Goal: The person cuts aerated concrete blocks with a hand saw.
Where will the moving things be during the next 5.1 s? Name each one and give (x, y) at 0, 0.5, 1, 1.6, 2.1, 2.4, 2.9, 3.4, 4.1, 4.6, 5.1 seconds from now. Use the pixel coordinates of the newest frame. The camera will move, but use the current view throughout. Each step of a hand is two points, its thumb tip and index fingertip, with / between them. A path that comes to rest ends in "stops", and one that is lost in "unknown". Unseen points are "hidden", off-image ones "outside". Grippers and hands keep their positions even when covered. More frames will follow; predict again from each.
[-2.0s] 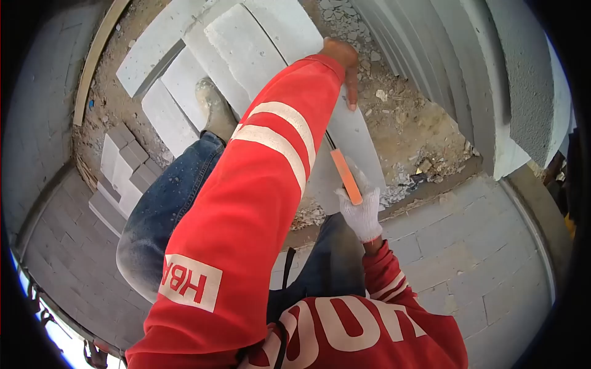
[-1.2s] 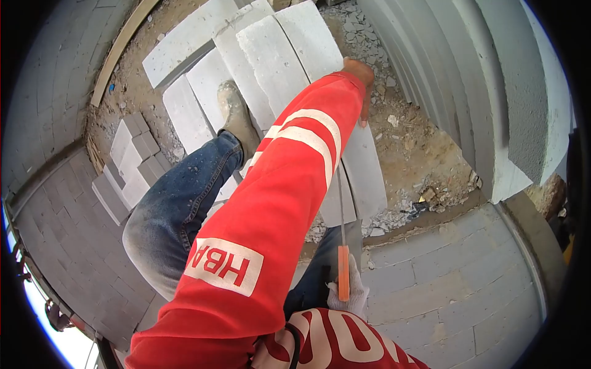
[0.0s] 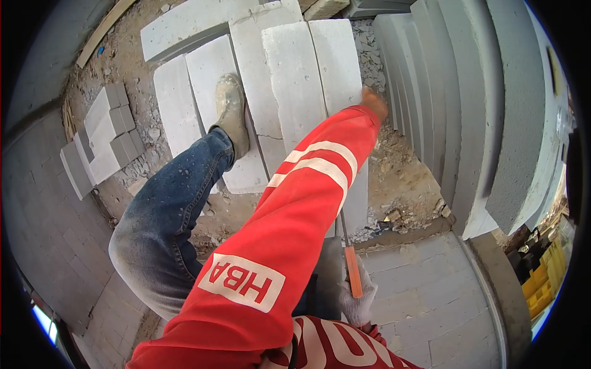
hand saw with orange handle: (345, 235) (339, 229) (354, 203) (342, 196) (337, 161) (345, 202) (339, 191) (336, 128) (347, 207) (344, 190) (339, 169)
left hand: (383, 107)/(377, 103) (381, 99)/(381, 87) (372, 124)/(372, 114) (350, 52)/(317, 21) (350, 56)/(316, 26) (351, 53)/(318, 25) (353, 53)/(321, 24) (356, 54)/(326, 26) (356, 59)/(326, 31) (356, 45)/(324, 16) (352, 51)/(321, 19)
right hand: (336, 285)/(353, 262) (328, 259)/(344, 232) (334, 205)/(338, 198) (344, 245)/(355, 220) (338, 206)/(343, 182) (346, 259)/(358, 229) (326, 248)/(346, 216) (334, 171)/(343, 149) (338, 269)/(355, 240) (338, 232)/(351, 209) (328, 220)/(339, 195)

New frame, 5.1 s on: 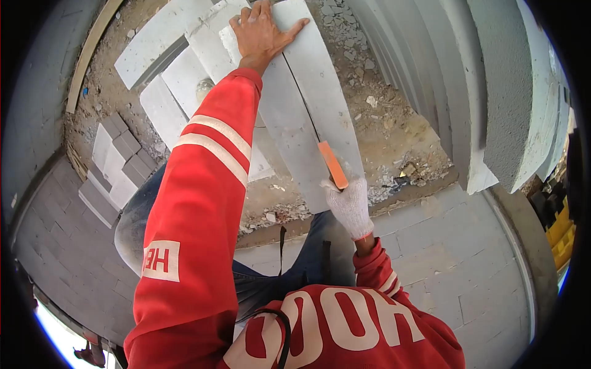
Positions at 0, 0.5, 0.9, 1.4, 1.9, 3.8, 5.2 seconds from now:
hand saw with orange handle: (322, 144) (322, 151) (335, 196) (347, 228) (351, 231) (344, 227) (335, 206)
left hand: (305, 25)/(265, 4) (302, 25)/(265, 3) (349, 143)/(347, 116) (366, 95)/(358, 89) (348, 112)/(348, 99) (352, 112)/(341, 90) (341, 133)/(335, 105)
right hand: (322, 195)/(328, 168) (318, 189)/(333, 158) (326, 231)/(341, 203) (336, 250)/(348, 221) (343, 262)/(356, 233) (341, 272)/(354, 243) (327, 249)/(343, 218)

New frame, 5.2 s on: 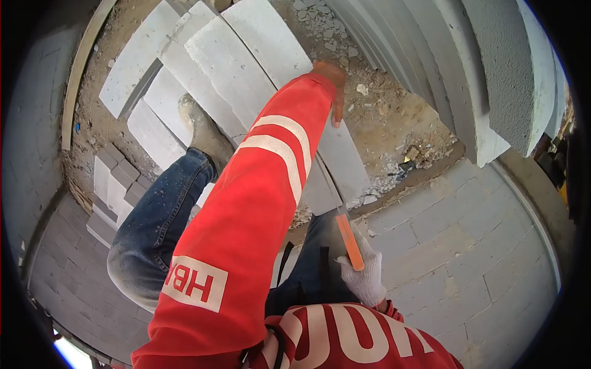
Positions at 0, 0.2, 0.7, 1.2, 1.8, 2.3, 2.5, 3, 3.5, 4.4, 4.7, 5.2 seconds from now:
hand saw with orange handle: (336, 205) (322, 165) (320, 161) (325, 170) (338, 205) (341, 210) (321, 168) (323, 164) (412, 208) (361, 125) stops
left hand: (331, 126)/(320, 98) (331, 126)/(321, 95) (332, 122)/(316, 95) (331, 92)/(328, 70) (353, 68)/(351, 62) (332, 114)/(329, 89) (329, 124)/(322, 96) (332, 128)/(319, 101) (345, 110)/(342, 74) (296, 142)/(275, 122) (256, 98)/(223, 92) (254, 100)/(220, 92)
right hand: (334, 252)/(346, 217) (330, 220)/(338, 186) (329, 205)/(334, 170) (323, 199)/(331, 170) (343, 248)/(349, 218) (345, 263)/(353, 230) (322, 206)/(329, 172) (328, 209)/(336, 185) (407, 296)/(426, 272) (357, 133)/(360, 130) stops

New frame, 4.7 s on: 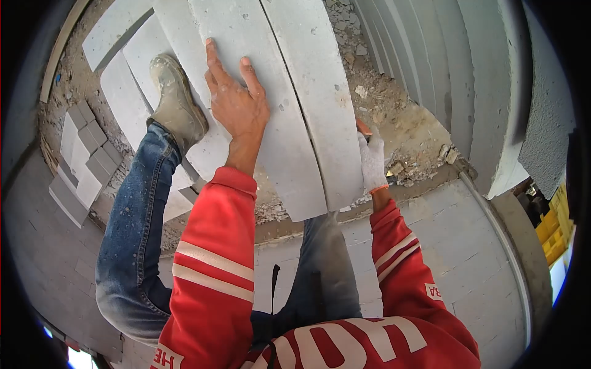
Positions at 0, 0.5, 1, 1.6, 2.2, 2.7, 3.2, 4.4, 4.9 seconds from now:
hand saw with orange handle: (362, 126) (361, 126) (363, 93) (321, 139) (294, 91) (323, 189) (312, 151) (325, 156) (316, 156)
left hand: (250, 60)/(210, 46) (246, 64)/(206, 45) (249, 68)/(208, 46) (247, 70)/(208, 48) (249, 68)/(210, 45) (250, 70)/(210, 48) (259, 115)/(234, 112) (338, 70)/(326, 55) (337, 66)/(324, 56)
right hand: (356, 133)/(361, 133) (354, 133)/(357, 131) (372, 152)/(378, 142) (332, 288)/(363, 245) (296, 157)/(311, 125) (325, 253)/(339, 216) (305, 208)/(327, 165) (326, 233)/(338, 189) (308, 226)/(330, 181)

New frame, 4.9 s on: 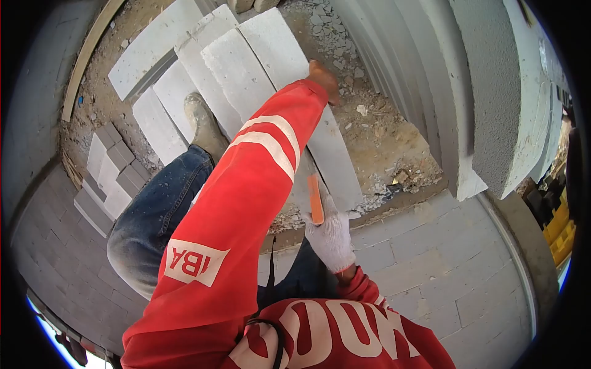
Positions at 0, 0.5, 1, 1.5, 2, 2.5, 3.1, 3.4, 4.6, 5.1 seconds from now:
hand saw with orange handle: (312, 175) (320, 190) (317, 166) (322, 184) (324, 192) (327, 215) (331, 216) (327, 208) (321, 171) (321, 182)
left hand: (330, 102)/(320, 93) (338, 111)/(330, 98) (331, 118)/(335, 91) (327, 126)/(327, 99) (326, 119)/(325, 87) (327, 122)/(323, 90) (326, 115)/(322, 88) (316, 126)/(302, 98) (325, 128)/(313, 99) (328, 129)/(322, 97)
right hand: (309, 223)/(323, 192) (311, 228)/(327, 198) (315, 221)/(324, 192) (321, 233)/(329, 207) (320, 243)/(331, 213) (321, 260)/(334, 232) (330, 259)/(340, 231) (323, 257)/(335, 233) (319, 215)/(331, 189) (321, 231)/(330, 204)

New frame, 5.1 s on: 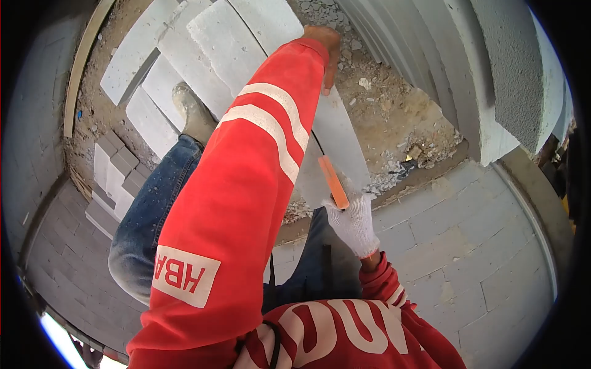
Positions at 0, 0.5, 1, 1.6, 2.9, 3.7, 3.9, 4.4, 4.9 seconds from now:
hand saw with orange handle: (322, 156) (329, 182) (335, 202) (333, 184) (387, 205) (201, 109) (179, 114) (186, 124) (186, 124)
long white aerated concrete block piece: (324, 106) (324, 106) (324, 106) (324, 106) (273, 84) (201, 209) (211, 209) (221, 199) (206, 175)
left hand: (322, 95)/(313, 64) (317, 87)/(315, 56) (316, 95)/(311, 64) (316, 97)/(309, 68) (294, 124)/(283, 49) (200, 248)/(212, 223) (203, 235)/(214, 214) (210, 222)/(225, 204) (213, 199)/(227, 186)
right hand: (327, 213)/(335, 181) (333, 243)/(342, 208) (338, 266)/(352, 232) (339, 244)/(346, 209) (383, 244)/(389, 238) (258, 212)/(246, 185) (219, 179)/(212, 160) (220, 197)/(219, 170) (217, 213)/(210, 179)

